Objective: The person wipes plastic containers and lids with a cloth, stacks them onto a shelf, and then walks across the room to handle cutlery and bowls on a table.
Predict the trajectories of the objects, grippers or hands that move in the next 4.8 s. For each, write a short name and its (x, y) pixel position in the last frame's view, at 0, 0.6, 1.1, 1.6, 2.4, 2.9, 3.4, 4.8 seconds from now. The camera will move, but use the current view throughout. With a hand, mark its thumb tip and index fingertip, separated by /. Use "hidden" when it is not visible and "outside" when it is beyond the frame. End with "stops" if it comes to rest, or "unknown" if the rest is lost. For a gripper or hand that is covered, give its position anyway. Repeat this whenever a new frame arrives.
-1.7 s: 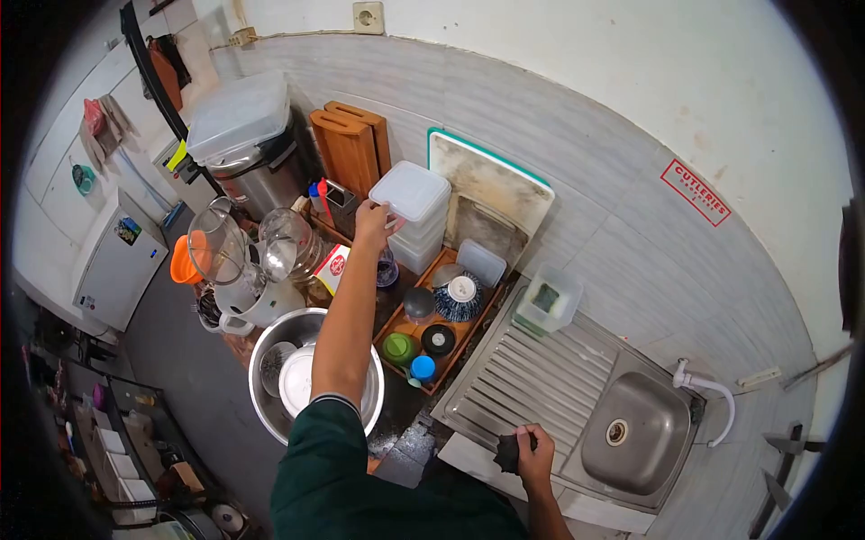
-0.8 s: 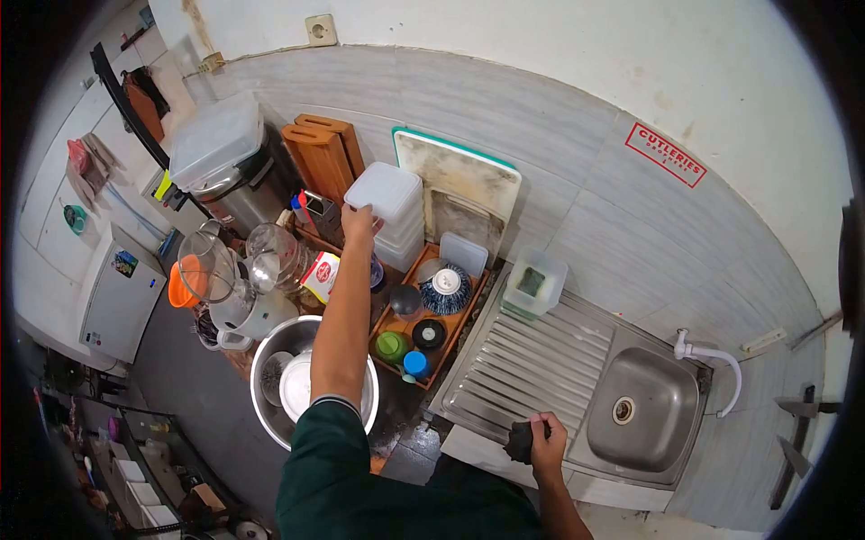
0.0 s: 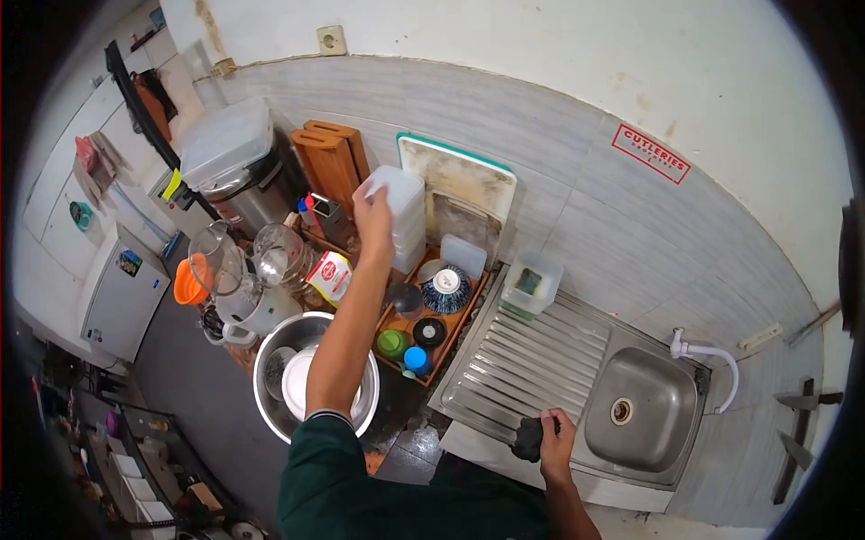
dark grey and blue cloth: (528, 439) hidden hidden hidden outside outside (262, 495) (149, 391)
left hand: (383, 187)/(373, 184) outside unknown
right hand: (545, 412)/(539, 420) (549, 430)/(546, 439) (560, 466)/(557, 472) (537, 486)/(536, 491) outside outside (248, 473)/(247, 477) (146, 371)/(143, 383)

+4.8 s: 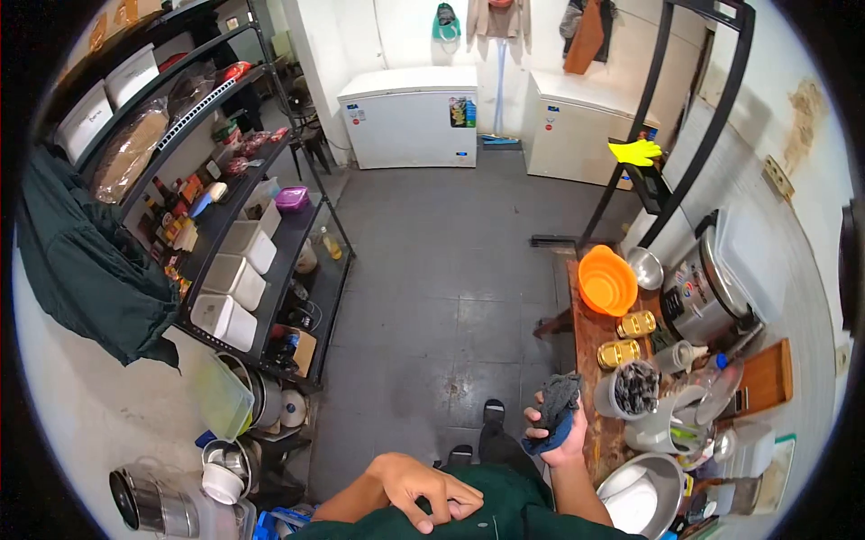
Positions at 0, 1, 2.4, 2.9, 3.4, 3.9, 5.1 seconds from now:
dark grey and blue cloth: (554, 412) (559, 298) (516, 293) (600, 319) (619, 322) (624, 302) (702, 368)
left hand: (425, 537)/(420, 513) (495, 363)/(497, 357) (323, 210)/(323, 214) (502, 261)/(502, 262) (538, 252)/(536, 257) (588, 269)/(599, 285) (629, 267)/(626, 273)
right hand: (579, 392)/(552, 391) (578, 282)/(557, 277) (539, 280)/(522, 277) (616, 307)/(597, 302) (635, 307)/(614, 303) (643, 286)/(622, 282) (721, 374)/(708, 362)

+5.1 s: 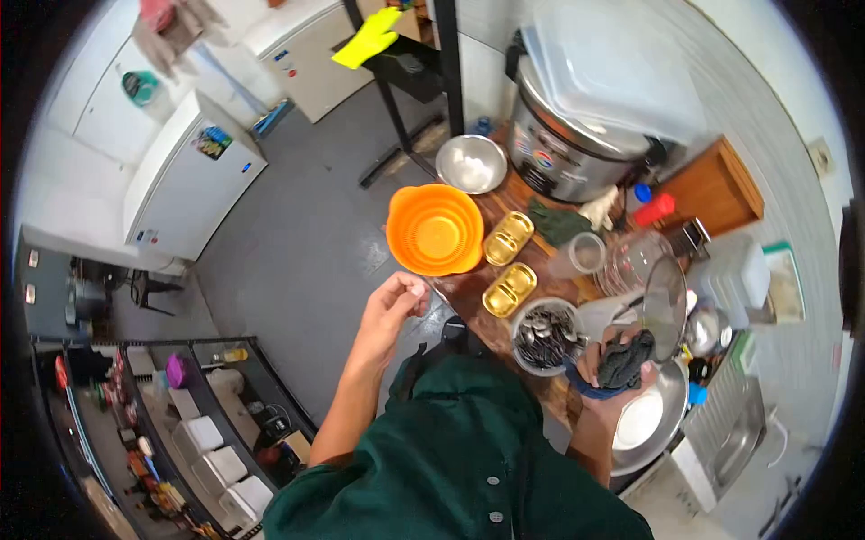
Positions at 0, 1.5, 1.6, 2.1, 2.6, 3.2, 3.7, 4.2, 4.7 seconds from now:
dark grey and blue cloth: (615, 364) (611, 400) (600, 395) (574, 422) (586, 520) outside outside (675, 515) (672, 524)
left hand: (418, 287)/(421, 293) (504, 301)/(501, 295) (499, 301)/(498, 295) (512, 292)/(511, 289) (593, 414)/(593, 409) (618, 516)/(620, 511) (669, 505)/(668, 501) (686, 496)/(672, 501) (681, 519)/(675, 517)
right hand: (650, 365)/(624, 343) (625, 403)/(613, 383) (618, 393)/(607, 376) (591, 417)/(589, 405) (600, 522)/(604, 505) outside outside (684, 521)/(687, 512) (662, 534)/(677, 520)

